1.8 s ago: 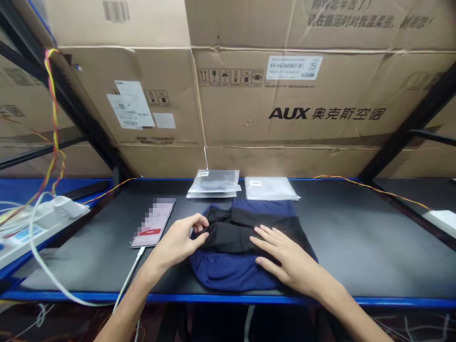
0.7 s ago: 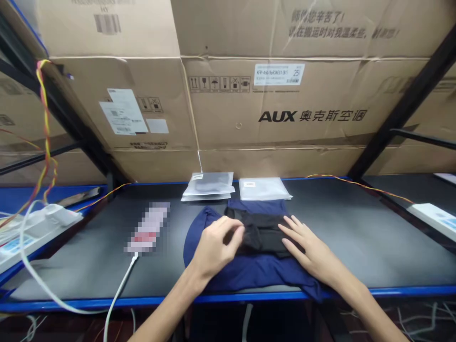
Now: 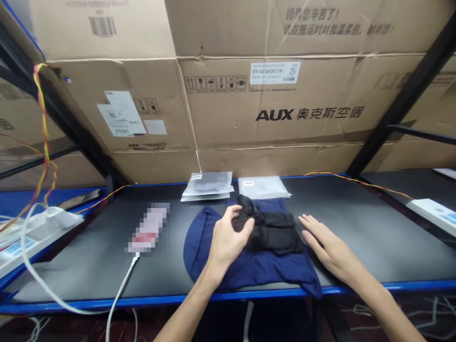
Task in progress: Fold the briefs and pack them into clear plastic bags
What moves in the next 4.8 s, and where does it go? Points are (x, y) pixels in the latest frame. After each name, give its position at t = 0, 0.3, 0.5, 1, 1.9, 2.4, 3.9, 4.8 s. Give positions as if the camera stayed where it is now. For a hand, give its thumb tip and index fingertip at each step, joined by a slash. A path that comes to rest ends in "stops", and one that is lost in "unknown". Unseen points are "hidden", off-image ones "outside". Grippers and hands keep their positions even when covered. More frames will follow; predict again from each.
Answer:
black briefs: (268, 229) (281, 226) (281, 226) (273, 231) (274, 233) (273, 236) (272, 233) (253, 228)
clear plastic bag: (263, 187) (263, 187) (263, 187) (263, 187) (262, 189) (244, 205) stops
left hand: (251, 221)/(245, 210) (288, 251)/(290, 225) (284, 254)/(286, 227) (233, 243)/(234, 221) (248, 217)/(251, 208) (230, 233)/(243, 228) (226, 227)/(233, 227) (235, 232)/(242, 225)
right hand: (302, 236)/(295, 219) (302, 239)/(296, 225) (303, 236)/(296, 223) (275, 245)/(261, 225) (276, 250)/(263, 226) (281, 255)/(261, 226) (283, 245)/(266, 231) (251, 240)/(241, 219)

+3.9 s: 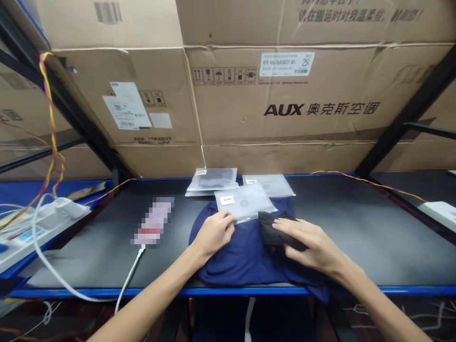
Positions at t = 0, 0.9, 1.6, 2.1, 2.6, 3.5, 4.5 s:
black briefs: (278, 231) (258, 225) (256, 209) (258, 221) (254, 208) (252, 203) (250, 205)
left hand: (231, 223)/(238, 223) (240, 228)/(247, 221) (240, 230)/(246, 224) (238, 228)/(245, 224) (240, 230)/(248, 226) (238, 231)/(248, 228) (236, 225)/(242, 223)
right hand: (289, 243)/(271, 228) (256, 237)/(246, 216) (249, 219)/(254, 203) (257, 234)/(250, 219) (250, 219)/(249, 201) (259, 224)/(244, 207) (253, 220)/(249, 201)

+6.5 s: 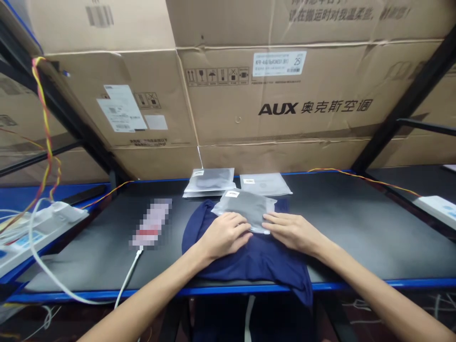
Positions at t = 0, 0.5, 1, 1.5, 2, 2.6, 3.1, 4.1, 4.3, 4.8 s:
black briefs: (249, 208) (246, 207) (254, 214) (261, 215) (244, 192) hidden hidden hidden hidden hidden
navy blue briefs: (251, 254) (251, 254) (251, 254) (251, 254) (251, 254) (251, 254) (251, 254) (250, 240) (250, 240) (252, 243)
clear plastic bag: (246, 209) (244, 208) (254, 215) (260, 216) (242, 192) (213, 174) stops
left hand: (251, 234)/(252, 230) (257, 234)/(257, 233) (227, 222)/(226, 225) (236, 223)/(250, 207) (220, 199)/(233, 189) (207, 186)/(211, 173) (235, 229)/(242, 210) (231, 205)/(234, 198) (232, 201)/(236, 196) (232, 202)/(237, 201)
right hand: (272, 230)/(262, 227) (271, 233)/(258, 229) (289, 234)/(275, 230) (295, 235)/(279, 230) (287, 227)/(278, 215) (273, 236)/(263, 227) (272, 236)/(262, 221) (275, 209)/(268, 203) (277, 201)/(272, 197) (282, 202)/(275, 199)

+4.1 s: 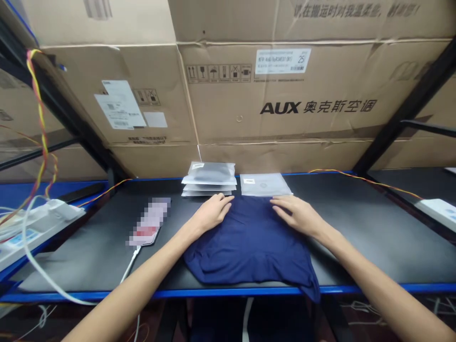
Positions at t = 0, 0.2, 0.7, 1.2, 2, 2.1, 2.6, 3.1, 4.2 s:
navy blue briefs: (251, 242) (250, 242) (252, 246) (253, 249) (249, 247) (250, 246) (253, 233) (251, 233) (244, 229)
left hand: (231, 205)/(235, 198) (232, 201)/(236, 196) (232, 203)/(237, 202) (227, 222)/(235, 221) (204, 274)/(208, 268) (205, 262)/(207, 261) (211, 225)/(213, 223) (207, 223)/(197, 214) (204, 214)/(201, 199)
right hand: (275, 210)/(269, 204) (277, 202)/(272, 198) (283, 203)/(276, 200) (285, 229)/(277, 221) (305, 281)/(294, 269) (307, 275)/(296, 266) (294, 224)/(294, 226) (296, 226)/(294, 227) (276, 236)/(270, 221)

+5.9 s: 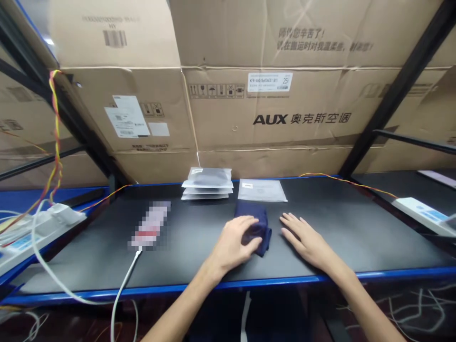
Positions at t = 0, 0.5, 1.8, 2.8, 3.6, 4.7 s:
navy blue briefs: (254, 226) (253, 228) (261, 230) (265, 235) (252, 229) hidden
clear plastic bag: (261, 190) (261, 190) (262, 192) (249, 204) (253, 203) (254, 204)
left hand: (258, 238)/(259, 219) (227, 237)/(227, 219) (244, 215)/(250, 202) (230, 220)/(239, 218) (236, 220)/(242, 212) (236, 222)/(243, 221)
right hand: (283, 232)/(278, 219) (270, 228)/(262, 214) (264, 250)/(257, 223) (275, 246)/(261, 228) (257, 241)/(244, 219) unknown

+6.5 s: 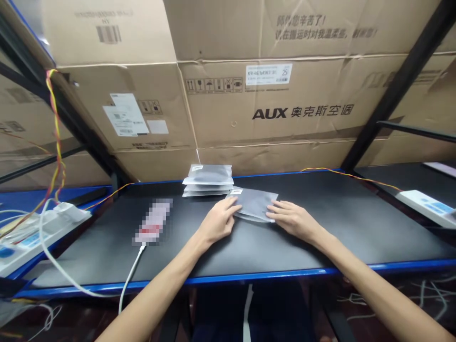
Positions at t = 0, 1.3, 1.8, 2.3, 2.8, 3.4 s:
navy blue briefs: (254, 203) (256, 212) (247, 207) hidden hidden hidden
clear plastic bag: (252, 204) (256, 213) (245, 209) (210, 168) stops
left hand: (231, 217)/(244, 209) (225, 219)/(228, 218) (228, 214)/(239, 204) (203, 177)/(206, 167) (221, 196)/(228, 186) (241, 228)/(242, 205)
right hand: (275, 217)/(265, 217) (290, 233)/(278, 230) (282, 230)/(273, 222) (276, 231)/(267, 226) (263, 228)/(256, 217) (251, 224)/(247, 204)

